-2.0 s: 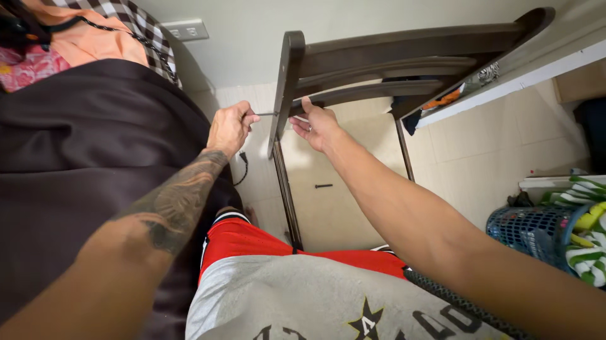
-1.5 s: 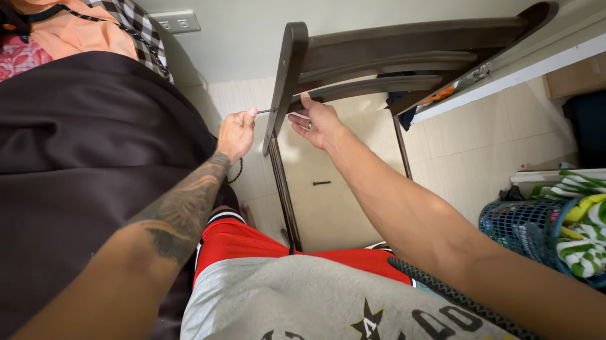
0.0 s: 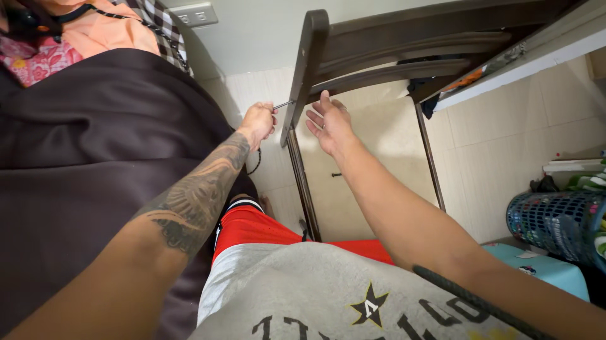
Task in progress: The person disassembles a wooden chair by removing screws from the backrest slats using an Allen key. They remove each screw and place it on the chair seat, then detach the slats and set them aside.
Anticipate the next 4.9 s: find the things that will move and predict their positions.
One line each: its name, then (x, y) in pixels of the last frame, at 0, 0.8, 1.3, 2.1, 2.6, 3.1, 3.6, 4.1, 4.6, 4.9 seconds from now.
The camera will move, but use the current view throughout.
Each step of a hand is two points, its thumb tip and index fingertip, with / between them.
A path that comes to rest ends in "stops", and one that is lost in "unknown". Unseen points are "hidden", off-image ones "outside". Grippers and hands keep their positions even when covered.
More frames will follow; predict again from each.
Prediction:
black Allen key: (278, 106) (268, 88) (267, 84) (272, 88) (273, 89) hidden hidden hidden (277, 109) (274, 105)
left hand: (270, 101)/(276, 113) (277, 98)/(276, 98) (275, 93)/(274, 93) (277, 94)/(275, 98) (278, 87)/(275, 104) (269, 80)/(279, 104) (269, 96)/(275, 105) (281, 102)/(278, 94) (273, 106)/(276, 123) (273, 86)/(278, 94)
right hand: (323, 91)/(327, 98) (315, 85)/(317, 93) (305, 82)/(311, 88) (307, 83)/(308, 87) (306, 85)/(305, 88) (305, 87)/(305, 91) (302, 86)/(302, 90) (306, 90)/(304, 93) stops

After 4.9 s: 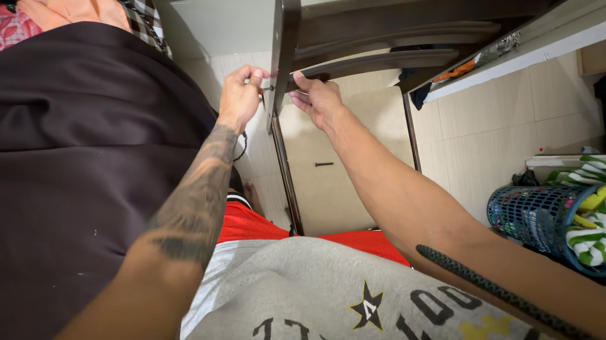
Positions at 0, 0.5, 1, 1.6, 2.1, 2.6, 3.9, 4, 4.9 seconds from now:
black Allen key: (263, 90) (261, 99) (261, 87) (262, 72) (261, 88) (261, 103) (254, 78) (253, 76) (269, 97)
left hand: (261, 69)/(267, 78) (255, 88)/(264, 92) (259, 88)/(254, 91) (260, 90)/(263, 89) (262, 89)/(260, 92) (260, 85)/(263, 92) (258, 82)/(253, 89) (259, 86)/(251, 83) (266, 85)/(271, 98)
right hand: (296, 75)/(297, 79) (295, 75)/(297, 90) (261, 92)/(254, 100) (299, 68)/(295, 78) (288, 69)/(286, 74) stops

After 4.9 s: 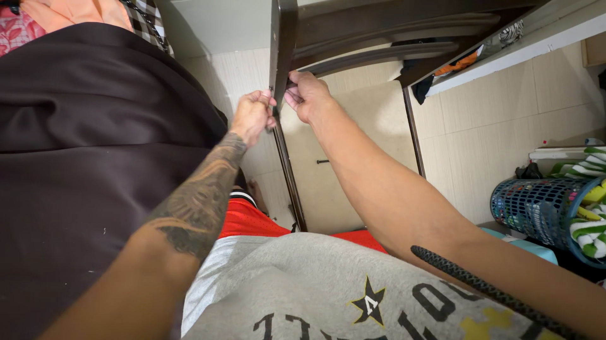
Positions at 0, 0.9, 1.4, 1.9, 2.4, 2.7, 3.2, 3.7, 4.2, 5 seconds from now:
black screw: (272, 90) hidden hidden (269, 89) (269, 91) (268, 91) (269, 94) (269, 91) (268, 94) (248, 99)
left hand: (268, 86)/(273, 99) (263, 80)/(270, 97) (264, 78)/(271, 90) (262, 82)/(268, 99) (260, 85)/(265, 101) (257, 85)/(265, 100) (261, 86)/(266, 93) (254, 87)/(260, 101) (262, 87)/(267, 99) (237, 101)/(245, 109)

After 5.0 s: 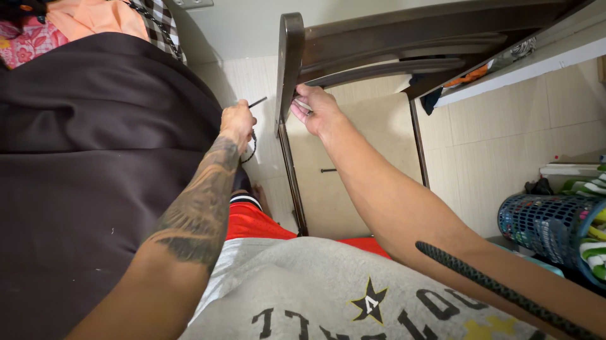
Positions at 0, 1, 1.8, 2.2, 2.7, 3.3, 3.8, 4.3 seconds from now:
black screw: (258, 102) (332, 146) stops
curved dark wooden slat: (414, 25) (414, 25) (389, 37) (404, 25) (419, 17) (513, 13) (364, 157) (371, 132)
left hand: (246, 103)/(253, 112) (258, 148)/(257, 154) (293, 52)/(262, 45) (285, 44)/(257, 31) (281, 46)/(254, 33) (295, 31)/(270, 12) (272, 143)/(256, 149) (272, 133)/(258, 138)
right hand: (300, 87)/(299, 87) (293, 62)/(293, 86) (452, 35)/(453, 19) (448, 25)/(454, 10) (453, 24)/(464, 7) (503, 32)/(509, 17) (399, 173)/(395, 180) (383, 173)/(385, 174)

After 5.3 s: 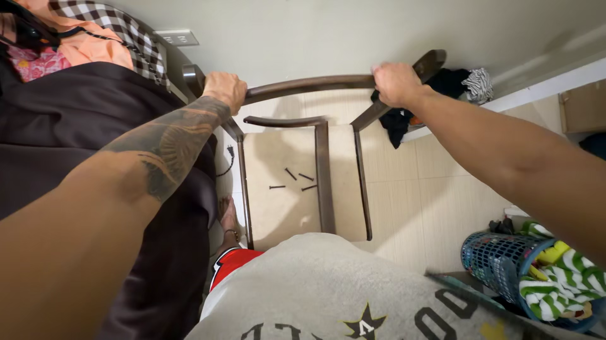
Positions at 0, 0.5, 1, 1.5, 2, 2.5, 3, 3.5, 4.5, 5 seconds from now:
curved dark wooden slat: (311, 84) (311, 81) (357, 93) (307, 163) (290, 147) (241, 152) stops
curved dark wooden slat: (284, 122) (284, 122) (284, 122) (284, 122) (284, 122) (284, 122) (284, 122) (216, 59) (55, 139) (245, 183)
left hand: (232, 102)/(234, 97) (241, 117)/(239, 98) (292, 100)/(288, 69) (264, 174)/(256, 177) (198, 143)/(199, 151) (234, 87)/(227, 90) (270, 125)/(272, 116) (280, 111)/(278, 106) (155, 162)/(144, 173) (256, 192)/(244, 167)
right hand: (382, 90)/(383, 83) (370, 82)/(372, 72) (416, 117)/(440, 102) (323, 208)/(333, 213) (297, 169)/(321, 158) (239, 73)/(240, 79) (376, 19)/(361, 49) (390, 11)/(360, 32) (307, 142)/(315, 133) (262, 224)/(274, 194)

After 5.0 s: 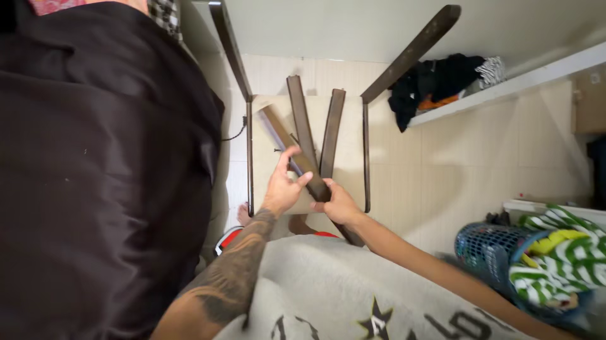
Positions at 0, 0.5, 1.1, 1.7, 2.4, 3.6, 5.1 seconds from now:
black Allen key: hidden hidden (274, 205) (249, 194) (239, 202) hidden hidden
curved dark wooden slat: (305, 168) (272, 143) (281, 159) (281, 159) (281, 159) (271, 156) (303, 124)
left hand: (307, 177)/(296, 153) (275, 160)/(272, 158) (272, 179)/(274, 184) (202, 172)/(239, 167) (145, 216)/(221, 170) (286, 203)/(270, 206) (262, 118)/(264, 132)
right hand: (309, 206)/(316, 180) (303, 166)/(319, 149) (305, 192)/(325, 172) (391, 165)/(363, 166) (489, 177)/(434, 145) (303, 203)/(304, 205) (383, 137)/(381, 138)

